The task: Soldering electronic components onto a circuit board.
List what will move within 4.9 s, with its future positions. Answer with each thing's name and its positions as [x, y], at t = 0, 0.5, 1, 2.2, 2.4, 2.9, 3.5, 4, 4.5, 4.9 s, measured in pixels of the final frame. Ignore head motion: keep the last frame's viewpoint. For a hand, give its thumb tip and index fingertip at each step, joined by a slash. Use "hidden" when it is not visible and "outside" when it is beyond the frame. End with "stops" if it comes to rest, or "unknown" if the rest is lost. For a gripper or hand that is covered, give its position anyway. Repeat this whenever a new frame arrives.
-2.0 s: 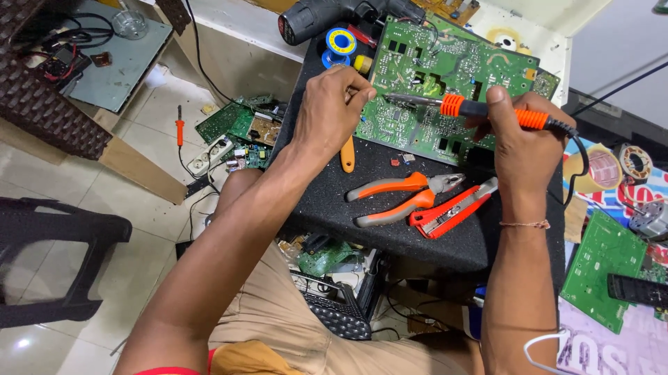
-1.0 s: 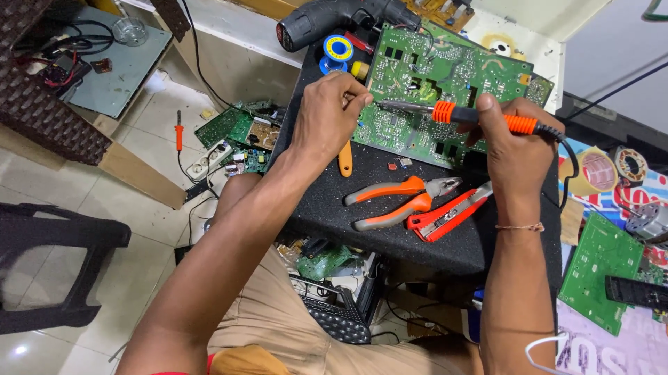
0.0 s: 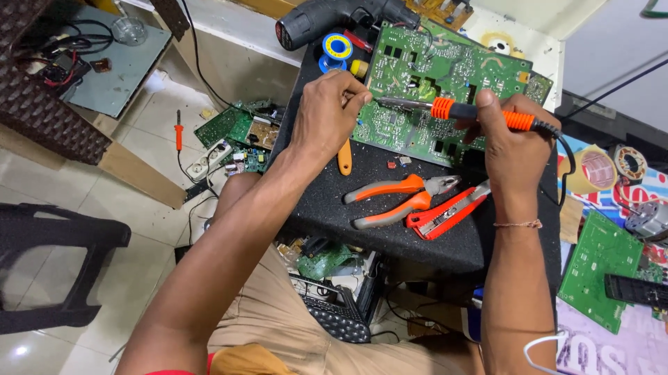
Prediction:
right hand: [481, 93]/[489, 132] [494, 88]/[493, 126] [486, 90]/[488, 129] [491, 90]/[493, 128] [491, 90]/[493, 128] [486, 91]/[491, 130] [485, 94]/[493, 132] [490, 93]/[490, 130] [494, 89]/[495, 126] [497, 89]/[498, 126]

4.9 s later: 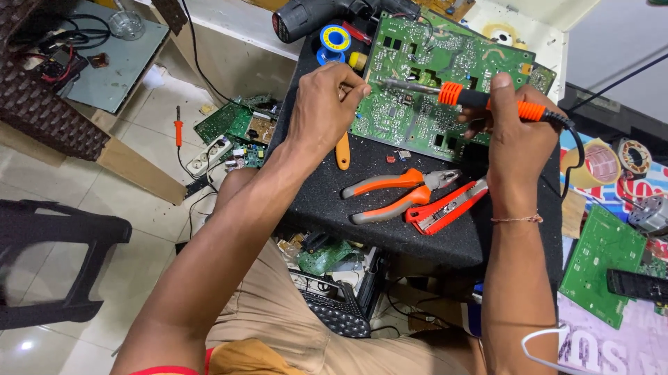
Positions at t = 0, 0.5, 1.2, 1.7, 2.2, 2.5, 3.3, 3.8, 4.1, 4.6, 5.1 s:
orange and black soldering iron: [471, 98] [480, 95] [480, 95] [472, 99] [475, 102] [474, 102] [486, 97] [483, 96] [476, 96] [476, 101] [471, 104]
right hand: [501, 79]/[502, 117] [514, 75]/[513, 113] [512, 73]/[514, 114] [502, 77]/[506, 116] [505, 79]/[510, 119] [503, 78]/[508, 119] [518, 72]/[517, 118] [514, 75]/[514, 116] [506, 74]/[509, 120] [507, 77]/[509, 121] [501, 79]/[504, 125]

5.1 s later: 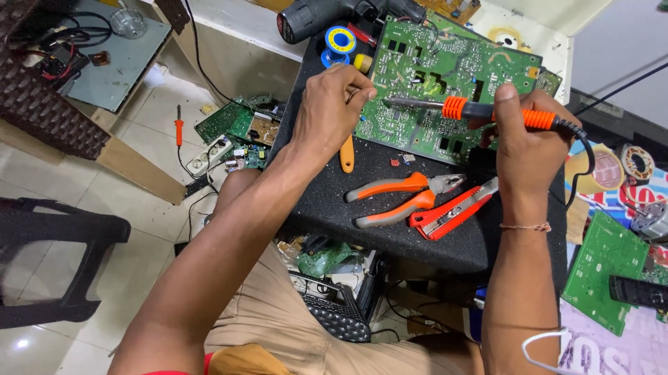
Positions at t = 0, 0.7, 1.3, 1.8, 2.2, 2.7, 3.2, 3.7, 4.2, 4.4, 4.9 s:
thin piece of solder wire: [378, 89] [376, 91] [372, 87] [364, 79] [371, 93] [367, 95] [373, 94] stops
left hand: [368, 93]/[362, 95] [367, 94]/[362, 95] [360, 87]/[359, 90] [356, 85]/[356, 77] [360, 96]/[362, 93] [358, 99]/[354, 99] [364, 98]/[355, 104] [364, 97]/[353, 106] [366, 96]/[355, 103] stops

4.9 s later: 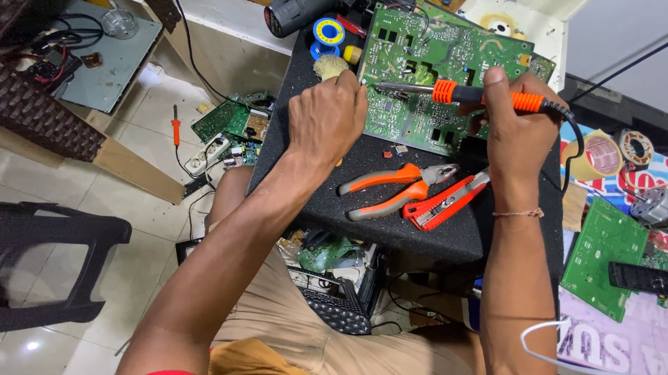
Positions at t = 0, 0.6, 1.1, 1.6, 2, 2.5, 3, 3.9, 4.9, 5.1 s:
right hand: [495, 72]/[497, 113] [491, 72]/[493, 112] [493, 72]/[495, 112] [486, 65]/[489, 120] [479, 65]/[486, 120] [482, 64]/[486, 121] [480, 68]/[487, 123] [491, 72]/[494, 112] [489, 74]/[491, 114] [487, 74]/[489, 115]

